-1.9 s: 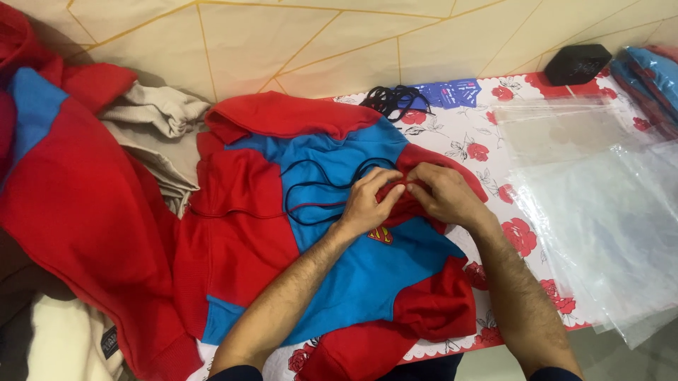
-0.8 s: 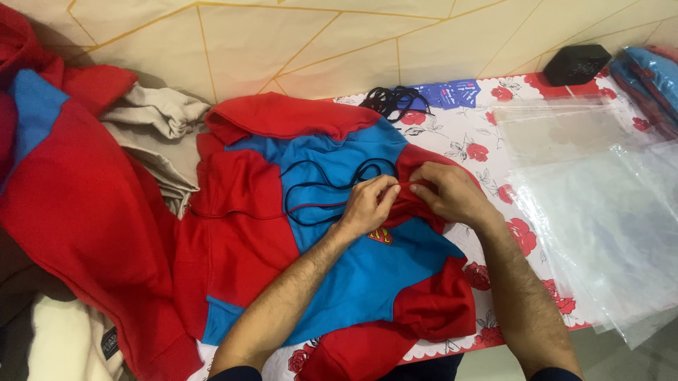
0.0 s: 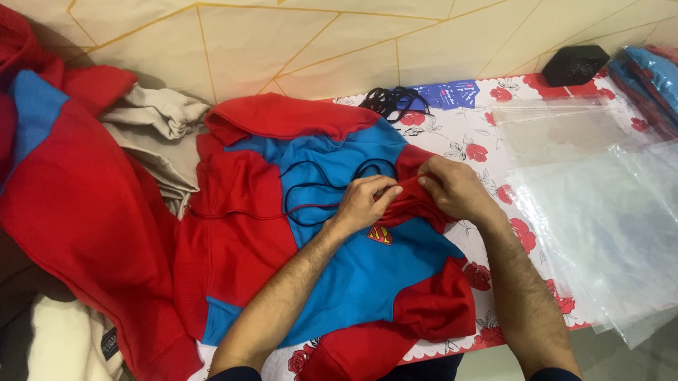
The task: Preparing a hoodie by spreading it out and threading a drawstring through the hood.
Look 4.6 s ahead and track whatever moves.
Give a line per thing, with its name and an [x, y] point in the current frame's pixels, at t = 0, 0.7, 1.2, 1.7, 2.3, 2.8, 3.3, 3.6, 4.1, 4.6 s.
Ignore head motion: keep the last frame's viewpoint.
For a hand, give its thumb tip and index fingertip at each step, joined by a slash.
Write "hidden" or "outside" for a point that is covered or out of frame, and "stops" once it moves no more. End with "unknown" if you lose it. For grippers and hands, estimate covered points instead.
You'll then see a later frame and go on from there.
left hand: [401, 187]/[399, 189] [400, 188]/[403, 184] [399, 186]/[405, 184] [402, 188]/[400, 183] [402, 186]/[406, 186] [400, 187]/[401, 189] [401, 190]/[403, 189] [403, 190]/[407, 191] [399, 193]/[394, 192] [389, 188]/[383, 196]
right hand: [422, 181]/[418, 178] [412, 185]/[410, 181] [406, 185]/[404, 183] [420, 178]/[420, 174] [416, 184]/[413, 181] [418, 182]/[416, 178] [414, 187]/[415, 189] [405, 189]/[405, 187] [446, 161]/[447, 162] [471, 152]/[472, 153]

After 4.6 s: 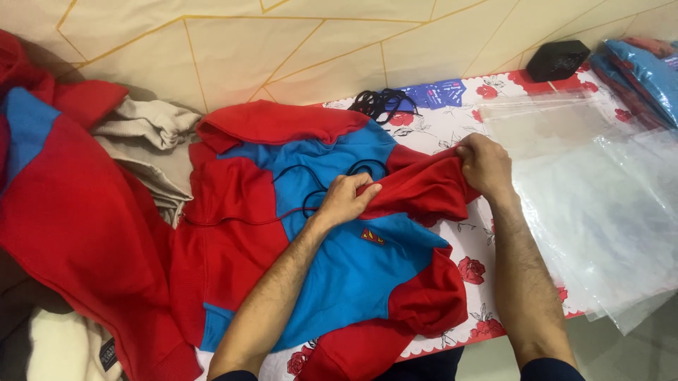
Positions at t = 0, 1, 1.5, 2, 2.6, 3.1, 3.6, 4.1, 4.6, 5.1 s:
red and blue hoodie: [318, 239] [322, 233] [324, 234] [318, 242] [315, 227] [309, 227] [301, 234] stops
single black drawstring: [321, 190] [323, 181] [356, 177] [362, 163] [333, 199] [328, 203] [321, 203] stops
left hand: [380, 187]/[374, 195] [376, 180]/[365, 192] [347, 192]/[336, 202] [381, 215]/[372, 171] [353, 325]/[344, 300] [377, 223]/[378, 225] [370, 218]/[375, 220] stops
right hand: [459, 147]/[459, 148] [428, 167]/[428, 164] [435, 191]/[434, 191] [386, 207]/[388, 203] [394, 208]/[394, 206] [393, 220]/[390, 220] [381, 222]/[375, 217] [378, 222]/[378, 222] [374, 222]/[371, 224] [381, 216]/[377, 215]

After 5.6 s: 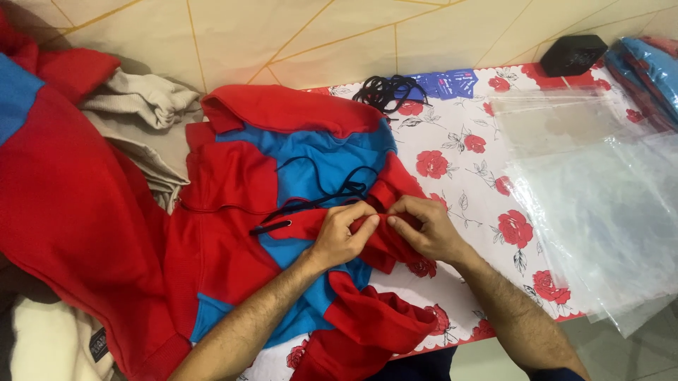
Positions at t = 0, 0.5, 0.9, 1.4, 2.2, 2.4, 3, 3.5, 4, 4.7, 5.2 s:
right hand: [388, 217]/[385, 218] [388, 216]/[383, 211] [388, 216]/[385, 211] [387, 218]/[385, 208] [388, 219]/[385, 211] [387, 220]/[384, 212] [389, 219]/[384, 203] [389, 219]/[382, 211] [397, 214]/[386, 204] [396, 218]/[389, 211] [392, 221]/[389, 204]

